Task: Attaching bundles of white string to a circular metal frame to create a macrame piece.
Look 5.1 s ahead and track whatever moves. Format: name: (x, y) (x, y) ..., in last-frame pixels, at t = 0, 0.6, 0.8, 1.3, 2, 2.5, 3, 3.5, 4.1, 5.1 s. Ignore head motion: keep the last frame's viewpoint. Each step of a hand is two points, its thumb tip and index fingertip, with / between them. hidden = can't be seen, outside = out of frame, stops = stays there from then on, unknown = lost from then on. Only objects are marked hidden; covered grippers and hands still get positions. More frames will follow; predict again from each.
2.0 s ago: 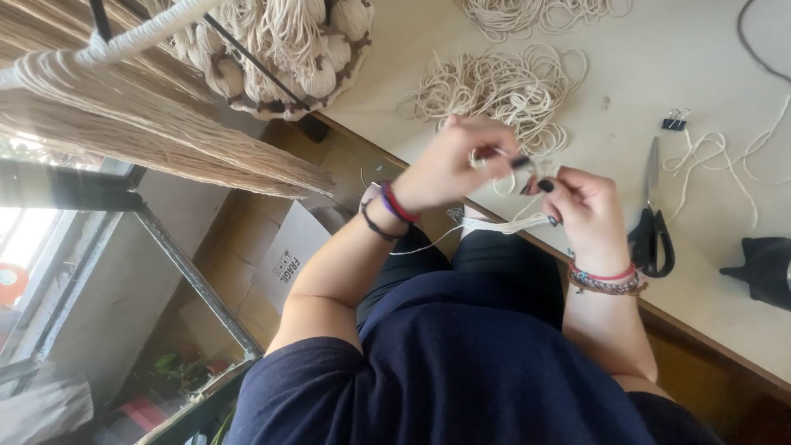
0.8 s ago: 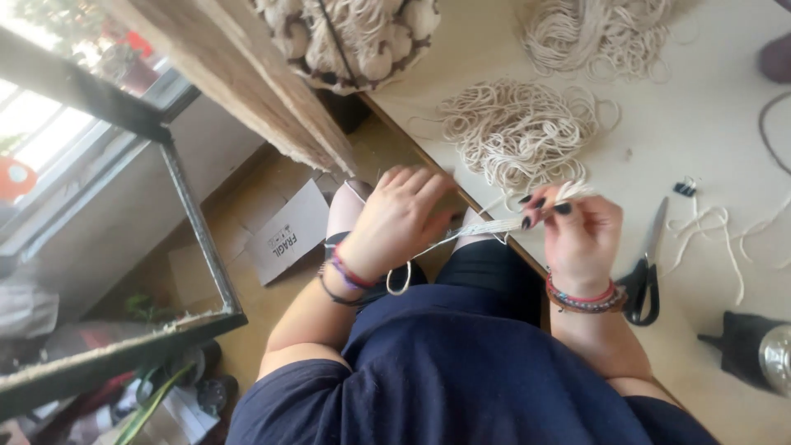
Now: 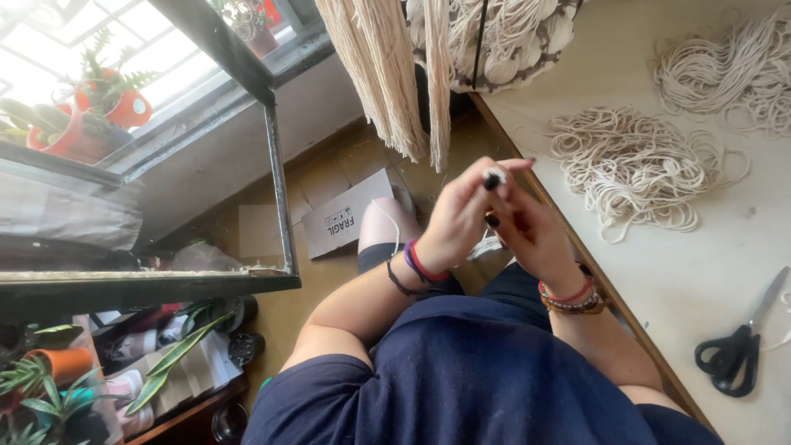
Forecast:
bundle of white strings: (491, 229) (460, 199) (481, 213) (520, 216) (486, 168) (499, 184) (474, 208) (527, 199) (466, 155) (513, 168)
left hand: (494, 172)/(504, 203) (300, 112)/(323, 129) (362, 155)/(368, 153) (520, 226)/(505, 220) (465, 163)/(482, 183) (499, 188)/(505, 205) (415, 189)/(413, 214) (486, 231)/(491, 240) (441, 143)/(439, 179) (496, 160)/(487, 199)
right hand: (493, 218)/(494, 208) (589, 252)/(574, 249) (593, 247)/(586, 262) (536, 212)/(526, 210) (498, 232)/(496, 230) (490, 223)/(500, 153) (553, 220)/(555, 244) (555, 187)/(565, 212) (493, 212)/(485, 192) (496, 215)/(497, 186)

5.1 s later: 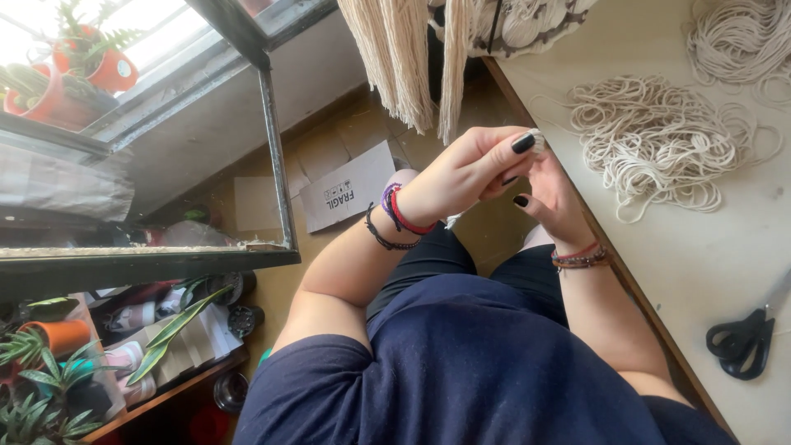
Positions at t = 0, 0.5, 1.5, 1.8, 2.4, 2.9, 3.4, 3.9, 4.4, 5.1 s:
bundle of white strings: (536, 142) (511, 136) (387, 119) (391, 122) (395, 129) (417, 149) (399, 158) outside outside outside
left hand: (525, 133)/(510, 177) (500, 96)/(490, 143) (248, 19)/(235, 62) (258, 31)/(243, 67) (259, 53)/(258, 74) (276, 87)/(296, 86) (403, 115)/(411, 116) outside outside outside
right hand: (511, 193)/(513, 162) (485, 200)/(441, 213) (519, 201)/(527, 219) (527, 201)/(534, 218) (539, 204)/(534, 220) (579, 227)/(584, 246) (539, 193)/(529, 152) (442, 19)/(441, 27) (602, 56)/(558, 55) outside

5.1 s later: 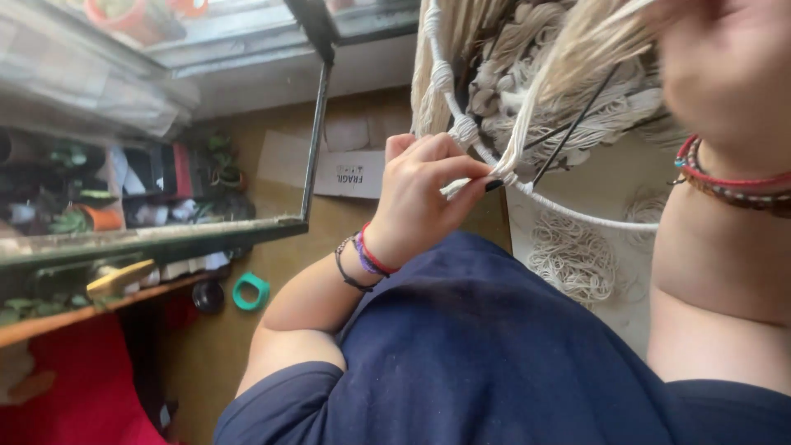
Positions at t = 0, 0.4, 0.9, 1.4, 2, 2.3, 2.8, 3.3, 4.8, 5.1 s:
bundle of white strings: (534, 99) (515, 124) (512, 156) (506, 164) (502, 174) (502, 176) (502, 174) (505, 175) (490, 174) (490, 174)
left hand: (487, 176)/(488, 179) (506, 168)/(505, 177) (506, 160)/(503, 171) (512, 166)/(507, 151) (516, 200)/(497, 146) (523, 177)/(527, 158) (519, 184)/(521, 164) (503, 185)/(493, 183) (517, 340)/(530, 349) (543, 260)/(555, 258)
right hand: (646, 18)/(668, 64) (544, 114)/(548, 111) (538, 132)/(521, 132) (527, 157)/(517, 150) (518, 164)/(512, 159) (506, 165)/(510, 158) (513, 168)/(507, 157) (524, 161)/(517, 155) (544, 343)/(541, 339) (532, 351)/(529, 346)

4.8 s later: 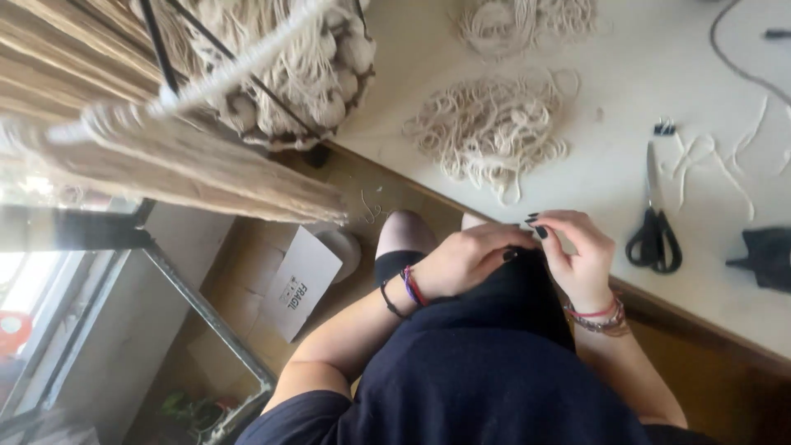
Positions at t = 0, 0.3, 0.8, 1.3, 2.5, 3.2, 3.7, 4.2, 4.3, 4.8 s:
bundle of white strings: hidden hidden hidden hidden (541, 205) (554, 197) (511, 164) (503, 243) (497, 246) (543, 238)
left hand: (512, 251)/(535, 245) (461, 159)/(466, 145) (454, 85)/(451, 89) (490, 78)/(489, 77) (519, 199)/(535, 183) (554, 166)/(550, 165) (497, 37)/(507, 37) (422, 183)/(419, 201) (413, 174)/(418, 175) (466, 65)/(470, 68)
right hand: (544, 224)/(536, 224) (546, 246)/(539, 245) (567, 225)/(555, 224) (564, 197)/(550, 196) (589, 221)/(578, 220) (558, 210)/(550, 211) (531, 257)/(527, 260) (571, 241)/(560, 239) (582, 229)/(574, 225) (563, 221)/(556, 223)

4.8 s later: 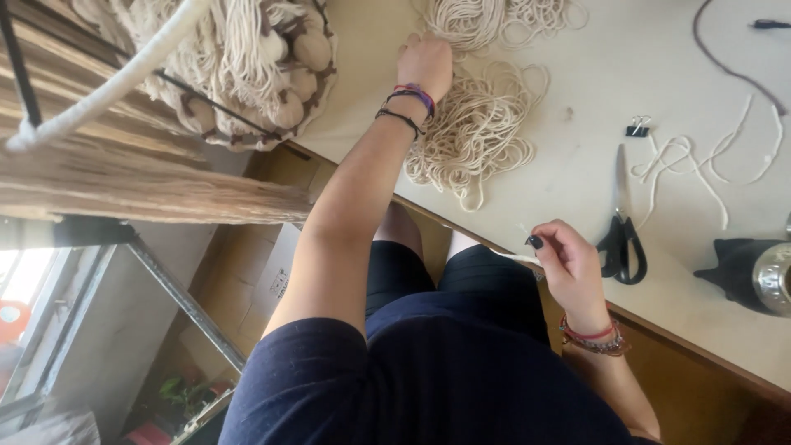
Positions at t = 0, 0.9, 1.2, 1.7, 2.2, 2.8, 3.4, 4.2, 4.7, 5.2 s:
bundle of white strings: (517, 257) (547, 211) (500, 219) (492, 219) (492, 220) (516, 216) (534, 195) (516, 199) (569, 265) (496, 235)
left hand: (433, 60)/(438, 62) (483, 153)/(478, 123) (490, 202)/(473, 162) (478, 194)/(463, 153) (480, 197)/(476, 139) (487, 208)/(522, 194) (433, 132)/(427, 146) (414, 89)/(410, 97) (449, 187)/(455, 187) (478, 198)/(486, 191)
right hand: (537, 239)/(530, 241) (564, 192)/(557, 192) (521, 190)/(514, 187) (489, 193)/(488, 197) (498, 194)/(496, 193) (541, 184)/(527, 186) (656, 220)/(635, 216) (592, 258)/(579, 254) (617, 283)/(601, 286) (508, 230)/(498, 246)

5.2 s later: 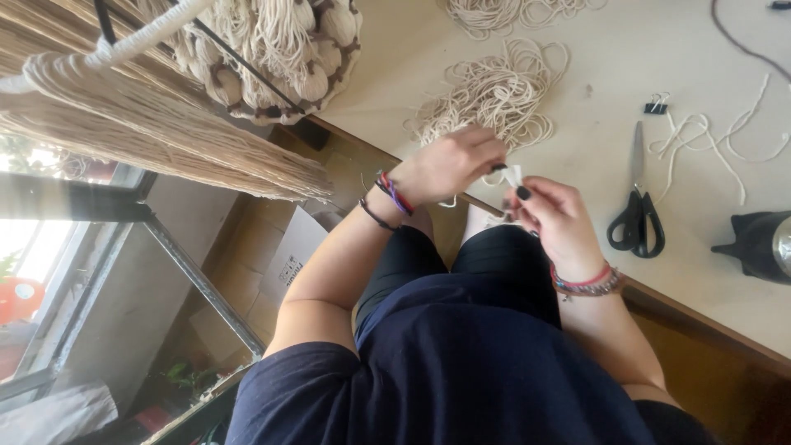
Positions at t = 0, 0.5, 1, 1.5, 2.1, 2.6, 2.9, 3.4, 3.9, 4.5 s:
bundle of white strings: (510, 198) (573, 226) (575, 250) (533, 229) (520, 247) (564, 238) (564, 238) (564, 230) (543, 163) (543, 177)
left hand: (493, 163)/(501, 157) (433, 69)/(437, 73) (446, 107)/(456, 108) (468, 14)/(480, 23) (417, 211)/(429, 187) (500, 170)/(516, 170) (504, 135)/(510, 139) (510, 110)/(516, 110) (542, 106)/(532, 38) (530, 126)/(562, 120)
right hand: (523, 189)/(513, 206) (623, 266)/(605, 270) (617, 282)/(609, 295) (560, 263)/(551, 282) (571, 234)/(560, 246) (631, 222)/(614, 232) (612, 226)/(596, 238) (611, 207)/(596, 220) (585, 112)/(564, 121) (569, 132)/(548, 144)

